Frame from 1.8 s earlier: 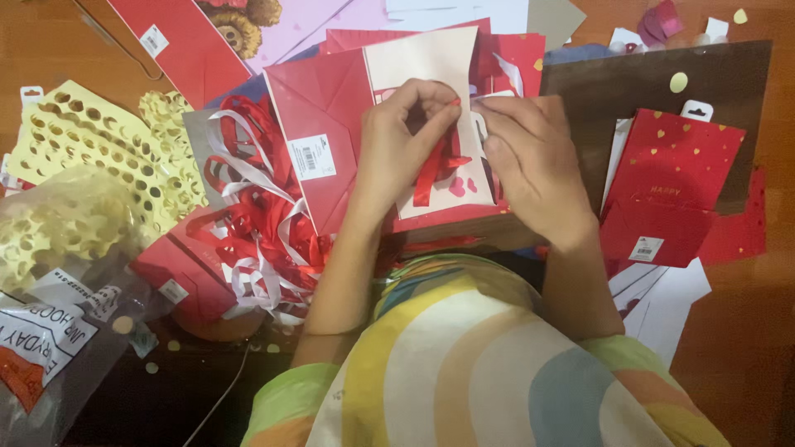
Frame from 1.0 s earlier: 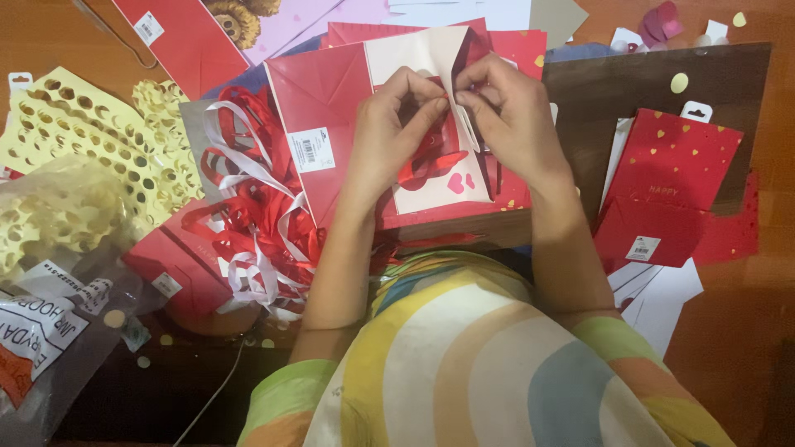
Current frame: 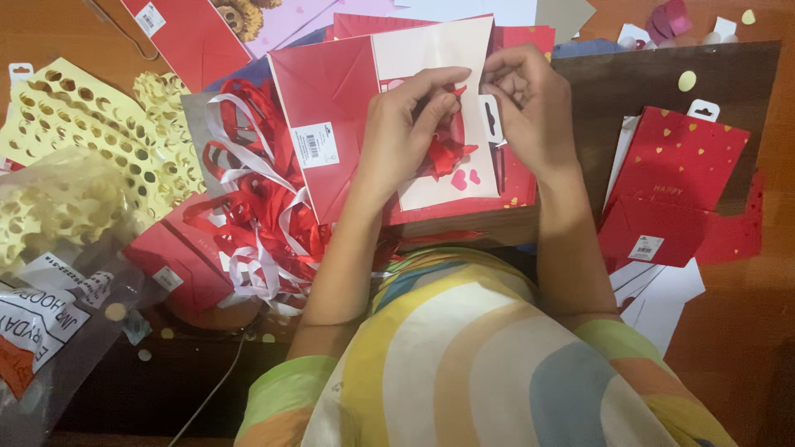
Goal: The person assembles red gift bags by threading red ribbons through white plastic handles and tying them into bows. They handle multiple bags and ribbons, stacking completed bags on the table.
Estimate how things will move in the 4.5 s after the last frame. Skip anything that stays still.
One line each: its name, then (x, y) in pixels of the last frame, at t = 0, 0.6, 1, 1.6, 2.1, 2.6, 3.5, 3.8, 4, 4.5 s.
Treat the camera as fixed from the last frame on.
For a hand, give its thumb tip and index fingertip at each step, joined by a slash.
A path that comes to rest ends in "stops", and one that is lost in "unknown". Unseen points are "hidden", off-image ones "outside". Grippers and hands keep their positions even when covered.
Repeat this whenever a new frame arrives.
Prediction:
cream and red gift bag with pink picture: (384, 120) (385, 119) (384, 117) (382, 119) (383, 118) (384, 119) (379, 123) (331, 132) (329, 125) (330, 124)
red ribbon: (443, 151) (451, 168) (435, 161) (431, 148) (436, 138) (439, 143) hidden hidden hidden (428, 197)
left hand: (451, 98)/(464, 71) (483, 165)/(471, 137) (464, 140)/(454, 133) (450, 136)/(436, 134) (459, 154)/(451, 118) (465, 158)/(465, 130) (477, 183)/(464, 132) (376, 175)/(368, 149) (210, 128)/(193, 110) (191, 124)/(163, 105)
right hand: (483, 87)/(491, 65) (495, 80)/(497, 69) (495, 144)/(502, 118) (489, 156)/(499, 140) (495, 155)/(505, 137) (491, 155)/(505, 141) (453, 122)/(459, 103) (360, 170)/(352, 152) (319, 193)/(302, 177) (268, 211)/(233, 166)

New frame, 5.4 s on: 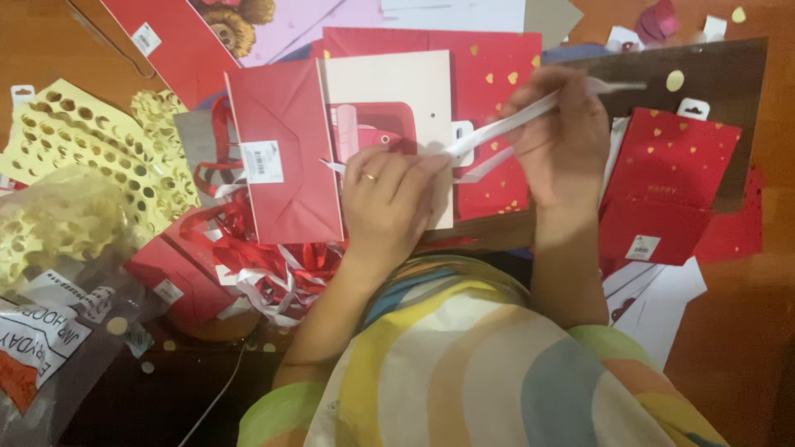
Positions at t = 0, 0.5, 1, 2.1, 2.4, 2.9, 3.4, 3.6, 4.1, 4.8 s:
cream and red gift bag with pink picture: (342, 147) (352, 135) (357, 142) (380, 98) (378, 92) (381, 109) (383, 121) (382, 120) (376, 124) (381, 133)
white ribbon: (503, 125) (530, 194) (517, 213) (500, 214) (498, 215) (444, 144) (414, 99) (415, 103) (435, 156) (442, 164)
left hand: (434, 170)/(442, 154) (470, 203)/(448, 183) (456, 187)/(430, 157) (443, 132)/(448, 116) (446, 131)/(445, 118) (421, 141)/(418, 143) (336, 51)/(350, 51) (358, 51)/(372, 42) (449, 108)/(448, 98) (454, 114)/(445, 109)
right hand: (590, 77)/(547, 78) (650, 67)/(609, 73) (496, 122)/(509, 104) (463, 129)/(467, 123) (470, 131)/(472, 125) (473, 145)/(474, 131) (477, 152)/(481, 145) (473, 161)/(477, 154) (471, 150)/(476, 117) (490, 109)/(479, 97)

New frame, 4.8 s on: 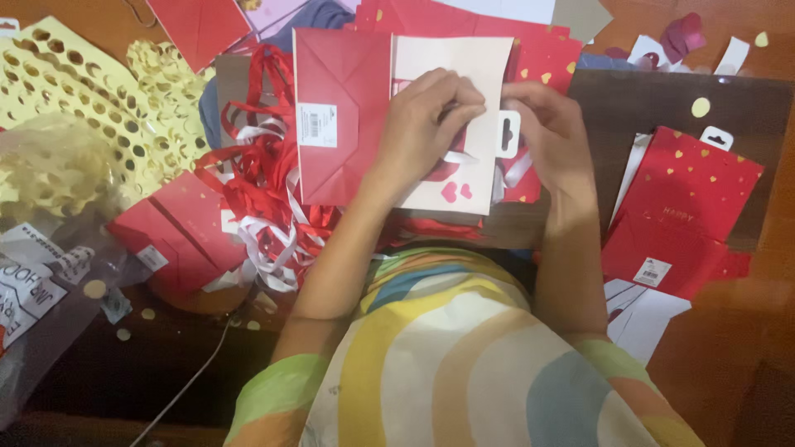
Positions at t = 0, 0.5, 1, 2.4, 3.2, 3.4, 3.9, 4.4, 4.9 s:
white ribbon: (457, 156) (436, 127) (467, 131) (495, 144) (463, 146) (483, 156) (493, 158) (503, 159) (490, 143)
left hand: (477, 106)/(469, 100) (442, 64)/(464, 67) (472, 106)/(483, 86) (471, 142)/(462, 76) (465, 157)/(487, 81) (462, 151)/(477, 80) (466, 150)/(484, 74) (465, 145)/(483, 70) (476, 158)/(506, 92)
right hand: (508, 105)/(498, 92) (496, 102)/(493, 94) (559, 67)/(552, 67) (578, 88)/(556, 94) (477, 150)/(468, 147) (490, 151)/(481, 152) (495, 133)/(473, 136) (510, 169)/(509, 160) (474, 185)/(463, 157)

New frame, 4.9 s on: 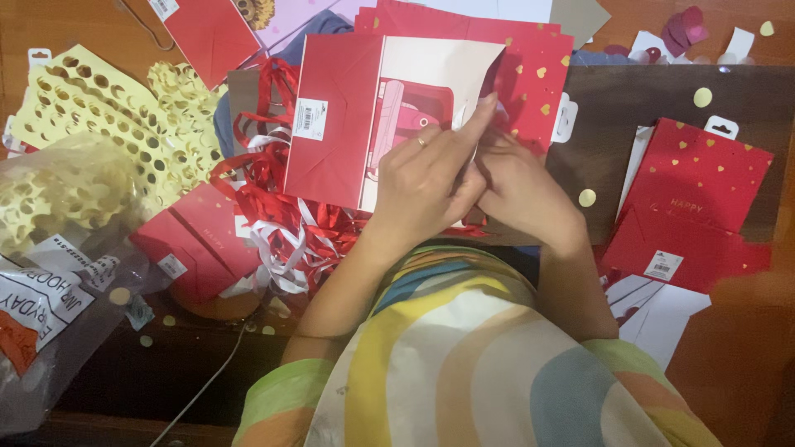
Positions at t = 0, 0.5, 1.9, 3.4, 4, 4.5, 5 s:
cream and red gift bag with pink picture: (383, 127) (387, 126) (445, 73) (411, 110) (439, 85) (412, 94) (409, 105)
white ribbon: (482, 145) (468, 129) (529, 86) (490, 114) (479, 107) stops
left hand: (466, 160)/(487, 94) (469, 158)/(483, 94) (486, 171)/(503, 160) (477, 139)/(472, 129) (491, 141)/(479, 87) (475, 153)/(450, 90) (475, 164)/(448, 100)
right hand: (468, 187)/(455, 159) (487, 145)/(478, 121) (543, 111)/(555, 92) (502, 131)/(507, 120) (531, 102)/(552, 72) (500, 101)/(508, 86) (497, 112)/(506, 91)

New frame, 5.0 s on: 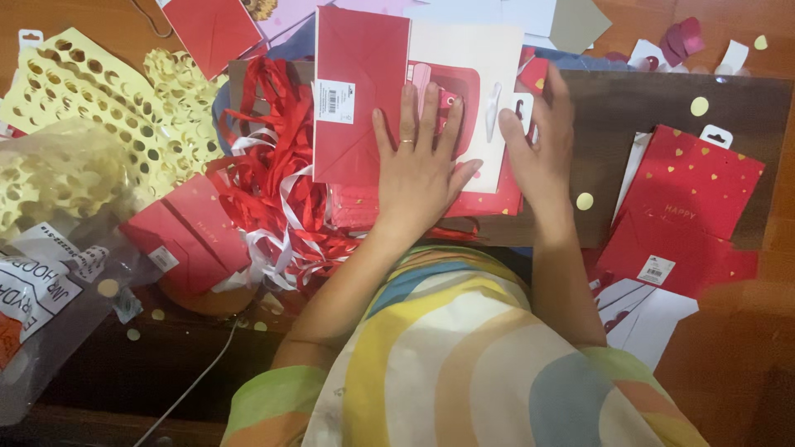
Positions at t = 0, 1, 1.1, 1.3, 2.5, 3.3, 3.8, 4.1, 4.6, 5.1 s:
cream and red gift bag with pink picture: (415, 102) (617, 132) (607, 130) stops
white ribbon: (492, 114) (647, 200) (631, 200) stops
bunch of red satin ribbons: hidden hidden hidden hidden hidden (284, 108) (425, 109) (497, 107) (483, 118) (463, 116)
left hand: (480, 164)/(456, 98) (524, 187)/(473, 91) (518, 178)/(479, 91) (519, 172)/(489, 94) (496, 179)/(479, 117) (301, 133)/(291, 124) (422, 148)/(431, 126) (479, 166)/(490, 153) (493, 144)/(487, 136) (457, 105)/(467, 97)
right hand: (505, 112)/(515, 91) (693, 210)/(750, 207) (687, 207)/(737, 194) (632, 173)/(644, 147) (309, 168)/(259, 146) (314, 158)/(299, 127) (458, 128)/(441, 107) (530, 116)/(524, 103) (492, 160)/(506, 113) (485, 156)/(477, 161)

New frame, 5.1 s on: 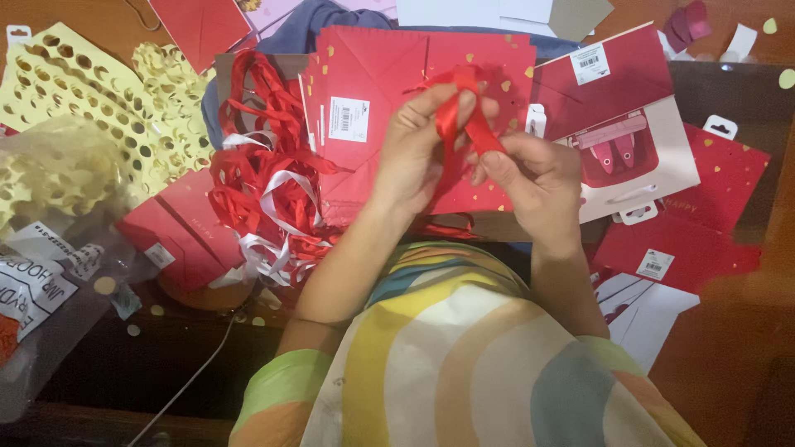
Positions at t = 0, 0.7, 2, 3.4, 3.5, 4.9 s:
bunch of red satin ribbons: (466, 114) (463, 127) (464, 121) (457, 108) (464, 106) (478, 84)
left hand: (460, 103)/(470, 95) (401, 56)/(408, 50) (460, 103)/(490, 89) outside outside outside
right hand: (487, 155)/(479, 160) (534, 211)/(527, 217) (500, 186)/(492, 196) (446, 236)/(446, 237) (460, 252)/(456, 238) (462, 146)/(450, 145)

